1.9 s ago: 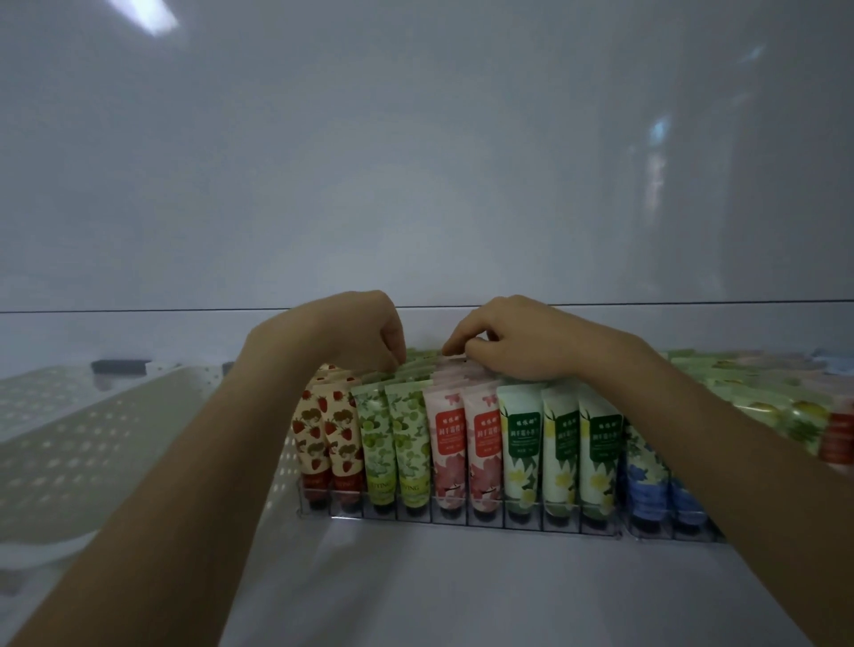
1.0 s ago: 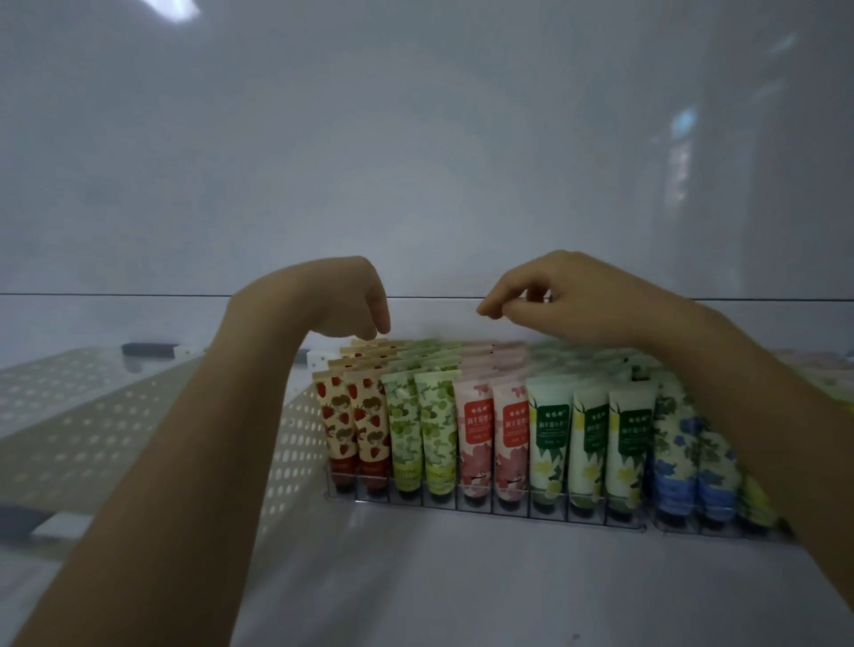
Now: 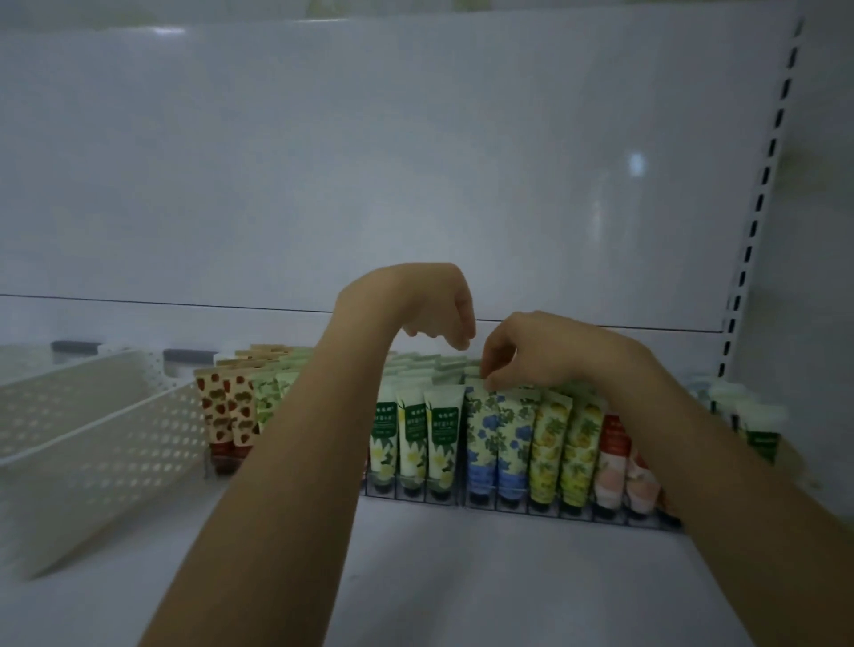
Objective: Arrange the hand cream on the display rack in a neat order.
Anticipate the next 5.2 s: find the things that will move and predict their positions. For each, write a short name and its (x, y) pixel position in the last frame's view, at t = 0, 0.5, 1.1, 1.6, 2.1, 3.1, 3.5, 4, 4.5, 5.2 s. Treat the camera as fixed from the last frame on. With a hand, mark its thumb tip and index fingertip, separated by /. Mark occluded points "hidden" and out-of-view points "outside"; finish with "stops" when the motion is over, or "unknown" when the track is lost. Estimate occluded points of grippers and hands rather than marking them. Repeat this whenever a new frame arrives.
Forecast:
left hand: (471, 339)/(480, 336) (461, 375)/(464, 374) (475, 372)/(482, 373) (494, 385)/(501, 383) (527, 384)/(528, 382) (551, 387)/(561, 389) (549, 387)/(561, 382) (495, 365)/(500, 369) (493, 370)/(497, 373) (515, 367)/(527, 374)
right hand: (479, 383)/(473, 377) (486, 381)/(479, 383) (494, 381)/(485, 375) (512, 397)/(510, 392) (537, 400)/(528, 383) (583, 393)/(582, 381) (568, 407)/(568, 396) (529, 348)/(519, 349) (514, 372)/(500, 379) (543, 371)/(529, 374)

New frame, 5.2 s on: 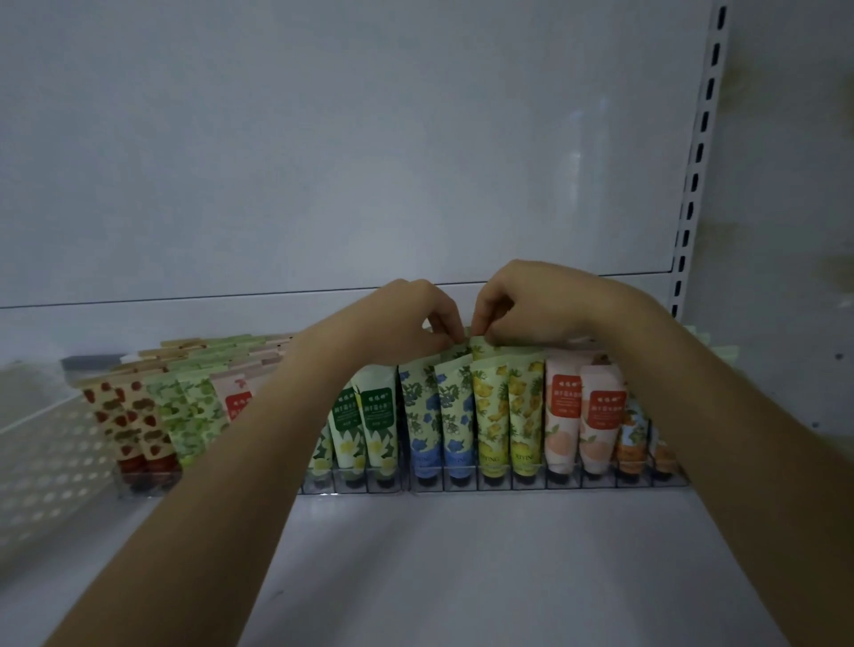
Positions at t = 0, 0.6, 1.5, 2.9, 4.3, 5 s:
left hand: (452, 333)/(468, 339) (462, 328)/(478, 337) (407, 311)/(431, 324) (424, 308)/(447, 316) (456, 321)/(488, 324) (426, 293)/(456, 297)
right hand: (483, 335)/(467, 340) (506, 343)/(495, 340) (483, 302)/(454, 312) (488, 306)/(463, 310) (503, 329)/(483, 339) (499, 298)/(471, 310)

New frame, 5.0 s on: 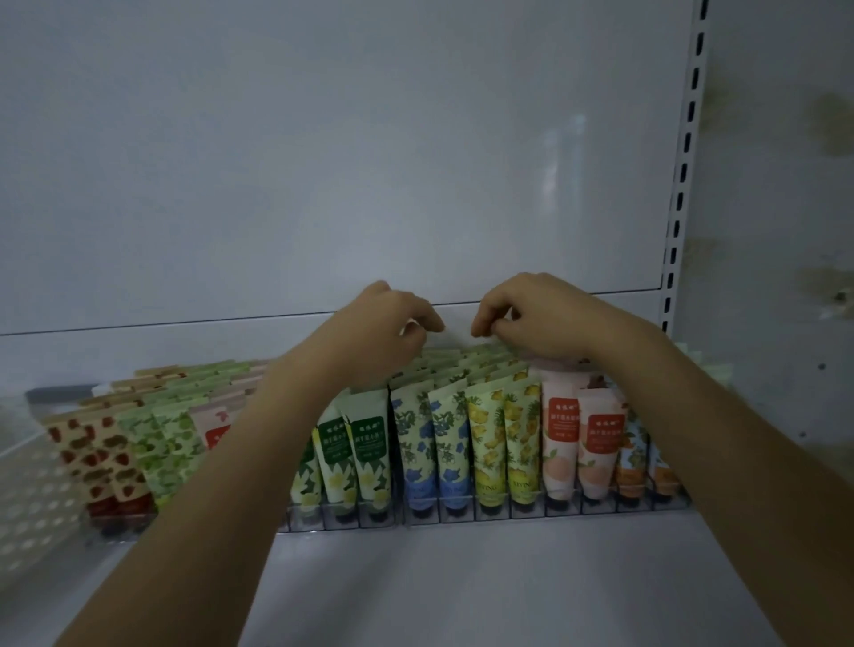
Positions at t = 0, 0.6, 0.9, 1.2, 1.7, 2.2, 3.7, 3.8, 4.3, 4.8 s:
left hand: (417, 316)/(447, 318) (393, 334)/(417, 338) (409, 345)/(426, 344) (411, 343)/(429, 347) (409, 342)/(427, 345) (411, 338)/(431, 341) (450, 333)/(479, 341) (451, 333)/(480, 341) (476, 322)/(491, 330) (534, 363)/(533, 366)
right hand: (492, 319)/(464, 332) (451, 338)/(430, 337) (449, 345)/(423, 349) (453, 341)/(424, 347) (447, 332)/(420, 343) (462, 335)/(441, 336) (497, 340)/(481, 343) (498, 339)/(481, 344) (524, 337)/(520, 336) (556, 383)/(533, 372)

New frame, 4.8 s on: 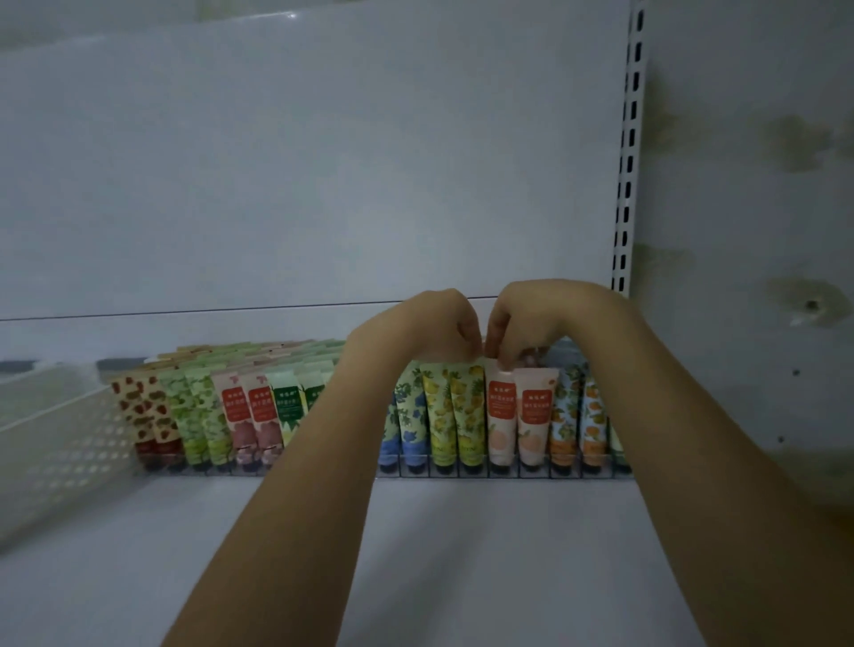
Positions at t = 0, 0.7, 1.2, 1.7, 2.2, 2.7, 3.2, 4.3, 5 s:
left hand: (478, 347)/(482, 351) (477, 342)/(489, 345) (494, 356)/(505, 357) (491, 352)/(504, 354) (462, 341)/(476, 345) (455, 343)/(472, 346) (481, 336)/(497, 343) (480, 337)/(497, 342) (451, 329)/(475, 335)
right hand: (498, 364)/(484, 356) (511, 352)/(501, 347) (523, 362)/(509, 361) (512, 334)/(503, 338) (496, 348)/(484, 349) (500, 342)/(489, 344) (513, 350)/(498, 346) (516, 318)/(497, 323) (497, 331)/(480, 335)

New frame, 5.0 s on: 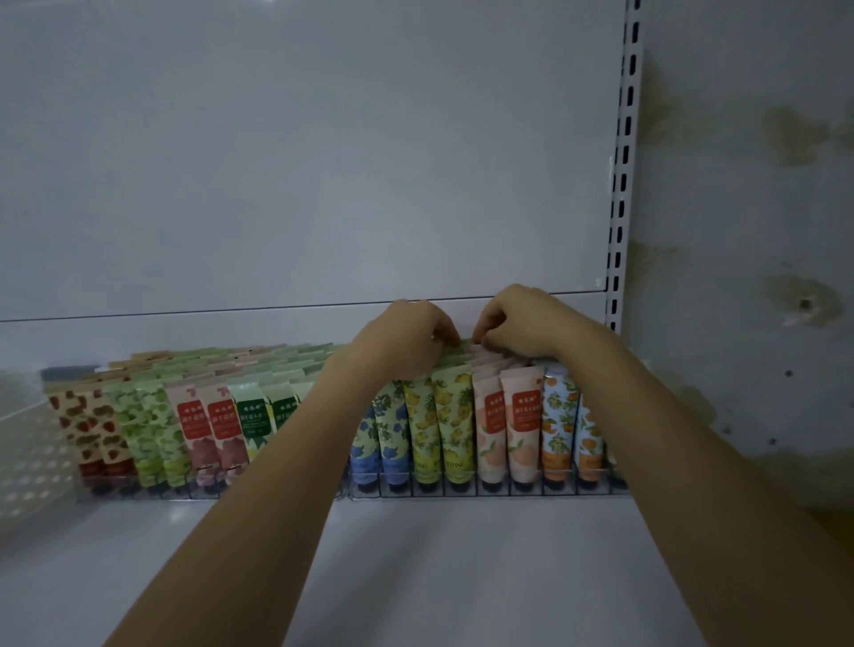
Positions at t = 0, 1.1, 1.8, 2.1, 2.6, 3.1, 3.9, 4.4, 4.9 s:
left hand: (436, 332)/(461, 339) (445, 323)/(451, 340) (445, 321)/(440, 344) (444, 322)/(442, 349) (460, 330)/(466, 356) (520, 326)/(528, 332) (525, 349)/(533, 350) (549, 354)/(556, 356) (517, 330)/(533, 334)
right hand: (485, 335)/(467, 339) (490, 326)/(464, 329) (492, 328)/(460, 343) (507, 318)/(476, 327) (523, 325)/(494, 339) (540, 338)/(530, 335) (569, 353)/(546, 355) (578, 377)/(574, 369) (561, 335)/(555, 327)

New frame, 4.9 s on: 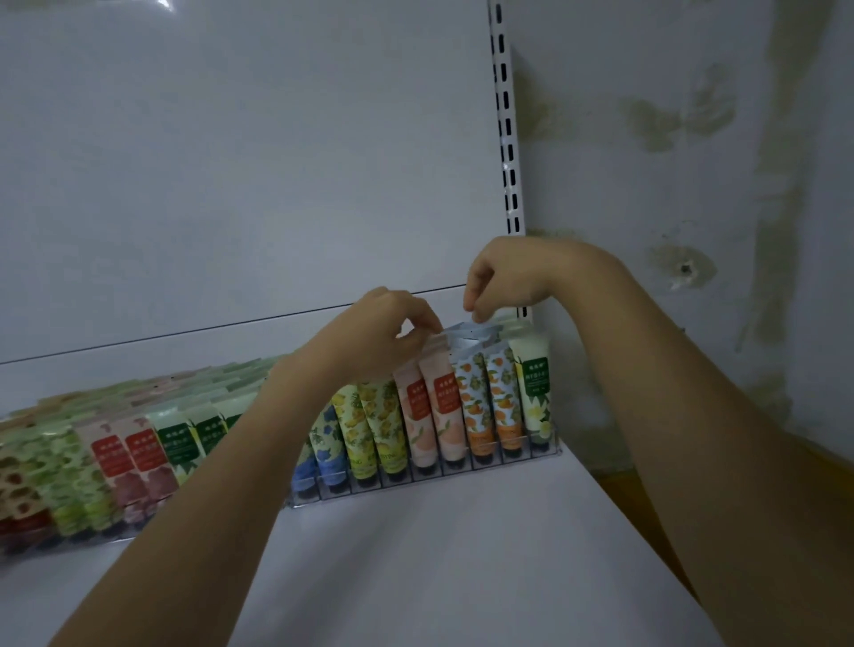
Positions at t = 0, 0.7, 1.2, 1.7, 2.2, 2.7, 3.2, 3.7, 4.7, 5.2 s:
left hand: (429, 321)/(446, 323) (420, 331)/(436, 331) (424, 341)/(420, 343) (427, 348)/(425, 347) (426, 330)/(431, 333) (422, 310)/(438, 315) (421, 330)/(433, 333) (441, 323)/(455, 324) (410, 319)/(430, 323) (412, 325)/(428, 326)
right hand: (468, 321)/(463, 314) (459, 343)/(451, 334) (463, 334)/(447, 331) (480, 338)/(468, 333) (476, 337)/(475, 333) (457, 315)/(450, 317) (462, 316)/(446, 323) (476, 326)/(458, 326) (457, 316)/(429, 327) (462, 313)/(433, 327)

